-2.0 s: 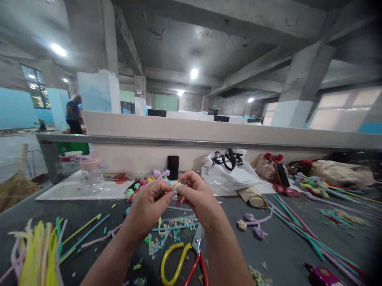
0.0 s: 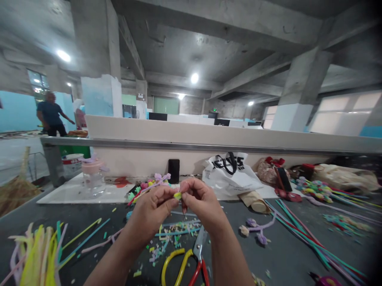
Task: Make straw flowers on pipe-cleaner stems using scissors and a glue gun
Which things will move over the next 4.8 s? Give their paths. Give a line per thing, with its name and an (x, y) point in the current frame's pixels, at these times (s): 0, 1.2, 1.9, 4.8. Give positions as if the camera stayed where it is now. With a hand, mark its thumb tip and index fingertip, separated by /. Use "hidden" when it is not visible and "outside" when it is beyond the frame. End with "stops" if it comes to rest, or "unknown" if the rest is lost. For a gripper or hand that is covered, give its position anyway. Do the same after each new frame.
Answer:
pastel flower on green pipe-cleaner stem: (177, 195) hidden (144, 265) outside
scissors with red and yellow handles: (196, 253) (196, 253) (193, 261) outside
left hand: (177, 200)/(179, 198) (146, 218)/(142, 223) (146, 275)/outside outside
right hand: (181, 196)/(184, 193) (141, 229)/(143, 225) (175, 280)/(184, 263) outside

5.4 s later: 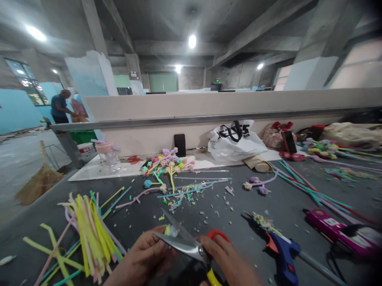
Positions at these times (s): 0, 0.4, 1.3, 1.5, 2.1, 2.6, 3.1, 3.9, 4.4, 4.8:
pastel flower on green pipe-cleaner stem: (170, 231) (174, 238) (171, 229) (174, 214) (198, 172) (197, 179) (192, 180) (190, 187) (188, 184) (193, 182)
scissors with red and yellow handles: (202, 252) (202, 255) (204, 228) (198, 224) stops
left hand: (173, 237)/(173, 253) (173, 246)/(175, 265) (171, 229)/(177, 237) (174, 220)/(173, 234) (201, 176)/(195, 187) (192, 184)/(186, 185) (191, 185)/(186, 184) (191, 192)/(192, 190) (190, 191)/(188, 188) (191, 187)/(189, 180)

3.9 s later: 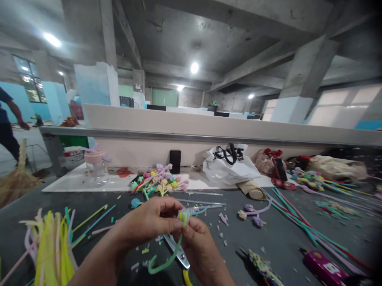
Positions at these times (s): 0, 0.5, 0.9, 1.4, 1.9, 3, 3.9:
pastel flower on green pipe-cleaner stem: (183, 218) (180, 214) (186, 211) (185, 211) (186, 211) (187, 212) (187, 216)
left hand: (183, 225)/(185, 222) (182, 223)/(180, 218) (184, 217)/(182, 208) (182, 210)/(181, 214) (181, 212)/(181, 218) (184, 212)/(184, 218) (182, 221)/(191, 206)
right hand: (185, 228)/(179, 234) (181, 220)/(176, 236) (186, 216)/(184, 230) (186, 218)/(183, 230) (187, 217)/(184, 232) (188, 216)/(185, 232) (186, 220)/(181, 231)

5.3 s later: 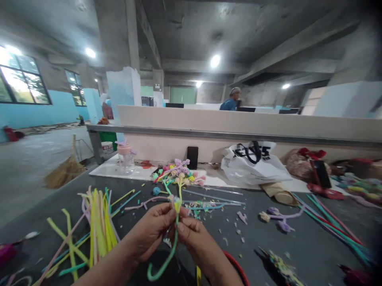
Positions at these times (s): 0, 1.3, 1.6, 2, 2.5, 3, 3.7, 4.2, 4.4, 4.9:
pastel flower on green pipe-cleaner stem: (177, 207) (166, 236) (164, 233) (164, 232) (165, 235) (165, 234) (163, 232) (165, 234) stops
left hand: (179, 210)/(185, 216) (166, 235)/(166, 250) (161, 231)/(161, 249) (161, 232)/(158, 250) (162, 233)/(159, 252) (162, 231)/(158, 251) (162, 231)/(157, 251) (164, 233)/(159, 254) (163, 234)/(160, 252) (162, 237)/(161, 255)
right hand: (179, 223)/(176, 241) (175, 235)/(171, 234) (174, 237)/(171, 236) (172, 238)/(171, 241) (172, 237)/(172, 242) (171, 237)/(171, 242) (170, 240)/(169, 246) (171, 237)/(171, 242) (170, 237)/(169, 244) (170, 238)/(170, 248)

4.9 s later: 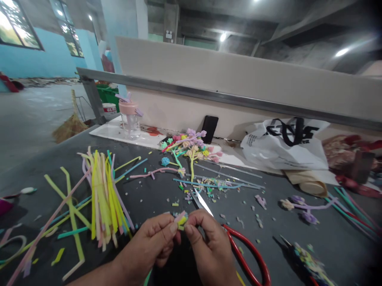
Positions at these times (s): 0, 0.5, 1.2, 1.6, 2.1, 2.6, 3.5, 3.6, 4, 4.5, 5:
pastel flower on green pipe-cleaner stem: (181, 220) (176, 210) (181, 217) (181, 220) (181, 221) (180, 217) (177, 214) (177, 214) (178, 218) stops
left hand: (178, 222)/(175, 241) (172, 214)/(168, 231) (178, 221)/(172, 236) (177, 223)/(173, 239) (178, 224)/(173, 237) (175, 224)/(170, 235) (169, 217)/(163, 230) (168, 217)/(162, 230) (170, 223)/(165, 235) (171, 226)/(164, 240) (170, 225)/(162, 240)
right hand: (188, 225)/(187, 235) (192, 228)/(183, 209) (195, 222)/(188, 223) (192, 223)/(190, 227) (194, 222)/(191, 235) (197, 223)/(187, 218) (194, 225)/(185, 219) (193, 225)/(185, 221) (190, 228)/(189, 231) (197, 228)/(191, 236) (194, 237)/(188, 244)

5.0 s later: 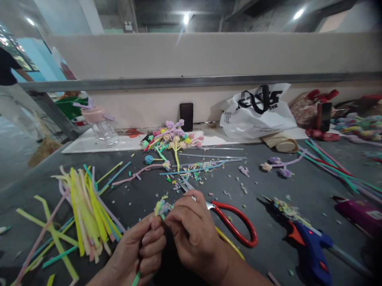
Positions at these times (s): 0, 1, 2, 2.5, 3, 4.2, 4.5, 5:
left hand: (153, 216)/(149, 232) (156, 219)/(154, 232) (157, 217)/(162, 224) (158, 219)/(162, 225) (159, 219)/(164, 223) (159, 221)/(164, 227) (159, 223)/(163, 231) (160, 222)/(166, 227)
right hand: (176, 220)/(170, 228) (175, 214)/(172, 218) (176, 206)/(172, 209) (172, 211)/(168, 214) (173, 210)/(168, 214) (174, 207)/(172, 214) (173, 212)/(173, 219) (169, 205)/(167, 201)

